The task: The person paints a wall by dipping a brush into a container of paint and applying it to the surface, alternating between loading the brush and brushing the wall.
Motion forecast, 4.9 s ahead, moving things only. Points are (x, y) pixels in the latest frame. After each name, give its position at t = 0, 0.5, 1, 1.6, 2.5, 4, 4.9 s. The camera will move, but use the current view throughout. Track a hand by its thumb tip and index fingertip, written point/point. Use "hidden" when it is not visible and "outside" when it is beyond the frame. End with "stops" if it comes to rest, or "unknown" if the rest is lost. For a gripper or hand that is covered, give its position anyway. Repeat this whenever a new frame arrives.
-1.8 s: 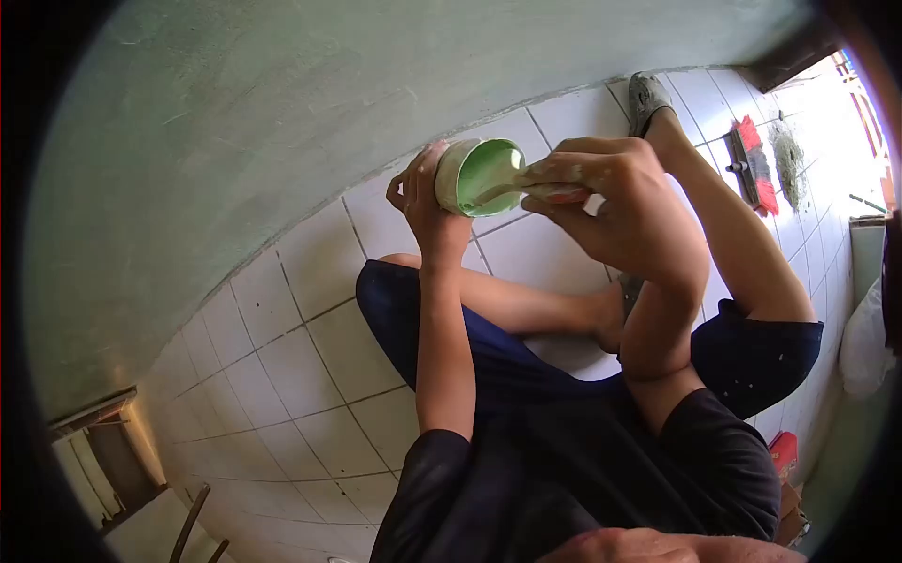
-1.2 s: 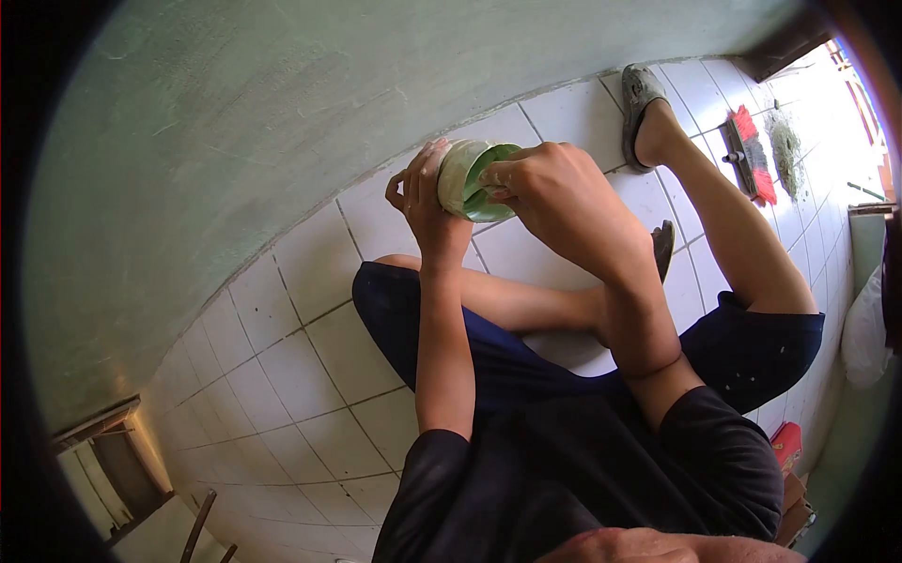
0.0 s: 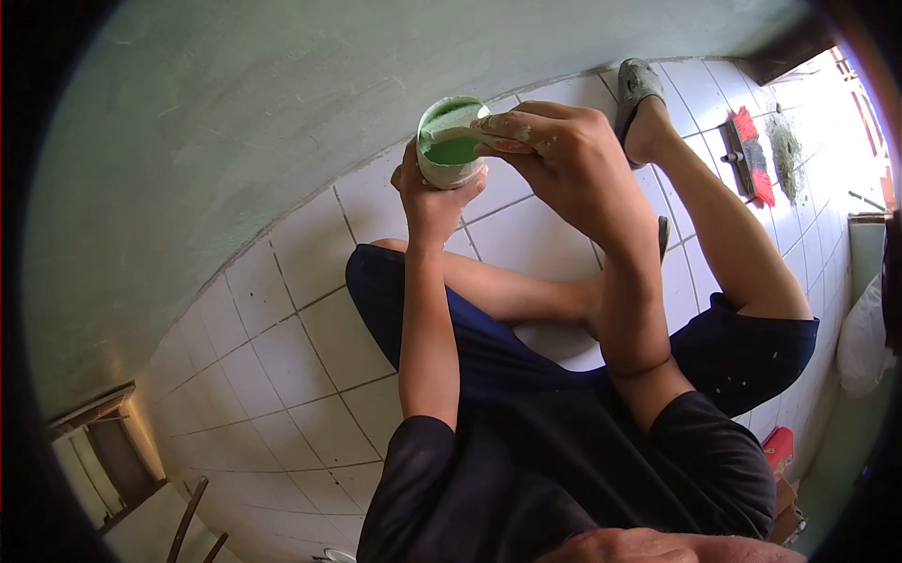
white plastic container of green paint: (454, 145) (460, 167) (445, 160) (374, 203) (363, 209) (344, 208) (273, 257)
flat paintbrush: (469, 137) (521, 151) (485, 147) (347, 206) (340, 213) (359, 167) (320, 190)
left hand: (484, 170)/(449, 140) (502, 194)/(452, 150) (475, 208)/(429, 147) (399, 245)/(363, 197) (387, 249)/(356, 203) (369, 239)/(329, 207) (303, 267)/(267, 262)
right hand: (506, 152)/(488, 133) (554, 160)/(537, 145) (506, 152)/(493, 130) (357, 211)/(349, 196) (356, 221)/(340, 205) (394, 146)/(402, 139) (343, 208)/(348, 210)

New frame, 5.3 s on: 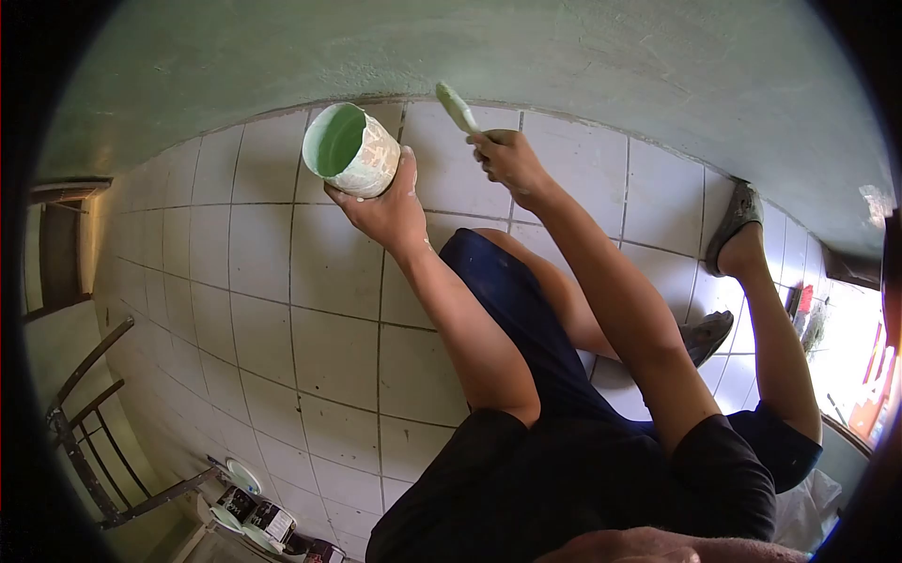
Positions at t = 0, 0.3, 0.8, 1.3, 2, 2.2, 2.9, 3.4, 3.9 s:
white plastic container of green paint: (351, 151) (352, 149) (349, 150) (351, 147) (366, 137) (365, 140) (377, 134) (376, 134) (388, 128)
flat paintbrush: (464, 117) (491, 110) (455, 103) (450, 111) (512, 115) (504, 100) (596, 119) (636, 136) (695, 158)
left hand: (410, 148)/(337, 150) (406, 145)/(336, 148) (408, 146)/(338, 147) (413, 139)/(345, 139) (432, 134)/(358, 129) (427, 134)/(355, 129) (441, 130)/(366, 122) (446, 130)/(372, 118) (450, 136)/(373, 117)
right hand: (473, 139)/(469, 151) (495, 131)/(490, 144) (462, 121)/(461, 132) (456, 134)/(455, 143) (520, 139)/(515, 151) (511, 115)/(510, 137) (584, 123)/(571, 128) (642, 156)/(638, 148) (462, 141)/(452, 134)

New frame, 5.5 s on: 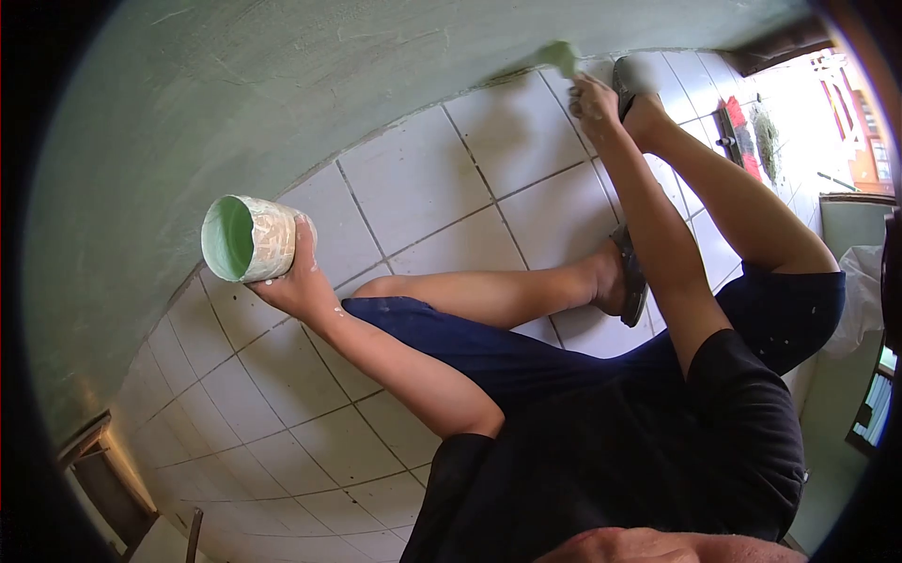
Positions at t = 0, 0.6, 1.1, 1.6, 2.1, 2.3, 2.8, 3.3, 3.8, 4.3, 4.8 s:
white plastic container of green paint: (251, 239) (245, 241) (240, 242) (236, 243) (231, 244) (229, 246) (233, 239) (338, 187) (368, 164) (385, 159) (385, 142)
flat paintbrush: (568, 66) (393, 128) (511, 64) (485, 72) (414, 115) (387, 128) (502, 85) (503, 77) (460, 113) (460, 110) (392, 178)
right hand: (564, 72)/(560, 71) (364, 178)/(358, 176) (406, 128)/(401, 123) (500, 82)/(494, 78) (418, 125)/(412, 129) (411, 139)/(403, 134) (528, 99)/(489, 99) (489, 147)/(488, 142) (443, 195)/(446, 182) (446, 187)/(455, 172) (433, 191)/(411, 122)

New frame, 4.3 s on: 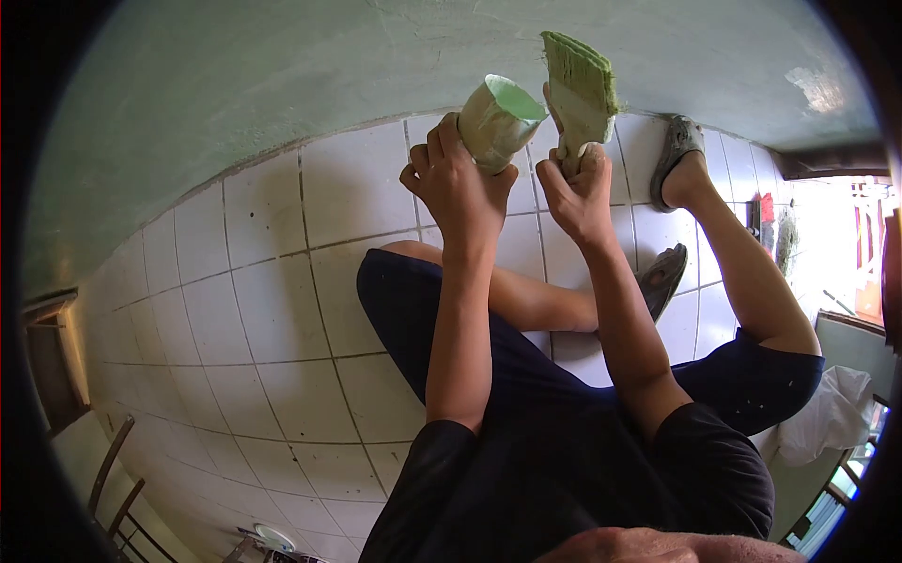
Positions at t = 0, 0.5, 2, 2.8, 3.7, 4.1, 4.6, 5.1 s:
white plastic container of green paint: (499, 124) (502, 111) (452, 111) (423, 113) (353, 133) (439, 109) (466, 109) (464, 112)
flat paintbrush: (579, 110) (502, 140) (552, 103) (539, 113) (532, 79) (570, 86) (544, 91) (571, 101)
left hand: (503, 170)/(459, 123) (505, 164)/(457, 124) (486, 134)/(422, 118) (464, 130)/(393, 125) (408, 131)/(334, 147) (483, 127)/(409, 118) (494, 138)/(430, 113) (489, 138)/(429, 117)
right hand: (545, 166)/(556, 157) (530, 166)/(539, 102) (564, 122)/(533, 162) (548, 133)/(520, 150) (541, 93)/(527, 97) (538, 129)/(524, 114) (514, 140)/(517, 145) (543, 144)/(538, 154)

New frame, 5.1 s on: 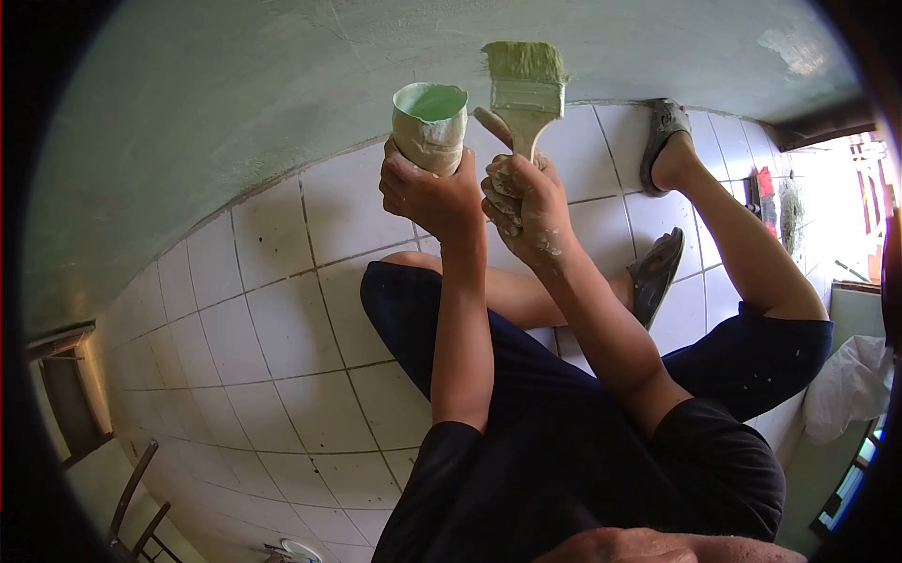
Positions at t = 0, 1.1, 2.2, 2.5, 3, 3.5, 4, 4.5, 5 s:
white plastic container of green paint: (428, 128) (430, 128) (365, 149) (367, 146) (365, 146) (352, 152) (343, 154) (355, 145) (361, 144)
flat paintbrush: (526, 107) (512, 107) (535, 55) (527, 52) (602, 49) (590, 23) (529, 34) (472, 81) (591, 47)
left hand: (458, 150)/(394, 139) (455, 151)/(394, 141) (408, 156)/(338, 171) (411, 154)/(342, 167) (411, 153)/(340, 167) (398, 154)/(335, 172) (390, 156)/(325, 174) (406, 151)/(337, 155) (416, 144)/(349, 143)
right hand: (502, 154)/(498, 166) (494, 159)/(495, 162) (563, 66)/(559, 10) (555, 67)/(555, 11) (586, 60)/(589, 52) (595, 35)/(586, 33) (548, 53)/(539, 50) (490, 87)/(488, 85) (582, 59)/(585, 57)

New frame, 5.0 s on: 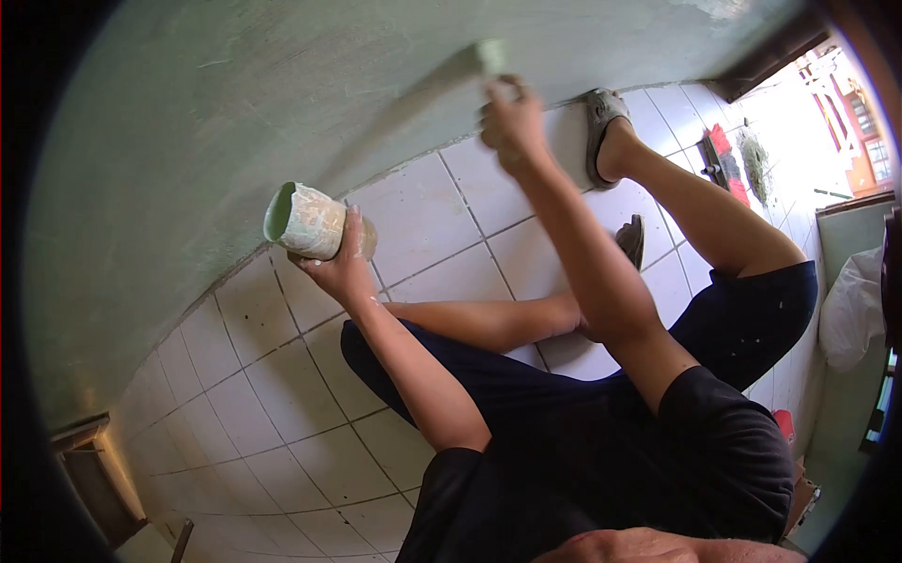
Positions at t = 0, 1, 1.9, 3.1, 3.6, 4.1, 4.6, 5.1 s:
white plastic container of green paint: (306, 221) (371, 205) (396, 212) (395, 201) (394, 210) (396, 203) (383, 199) (364, 205)
flat paintbrush: (495, 68) (473, 123) (381, 206) (392, 177) (379, 226) (383, 211) (375, 195) (350, 205)
left hand: (353, 210)/(297, 221) (389, 232)/(338, 206) (417, 226)/(366, 187) (417, 232)/(360, 190) (424, 230)/(369, 186) (427, 228)/(371, 186) (416, 228)/(360, 193) (398, 234)/(344, 200)
right hand: (487, 83)/(493, 79) (514, 130)/(493, 141) (412, 204)/(402, 181) (421, 170)/(419, 139) (407, 217)/(382, 207) (415, 207)/(408, 201) (406, 204)/(398, 194) (374, 212)/(365, 202)

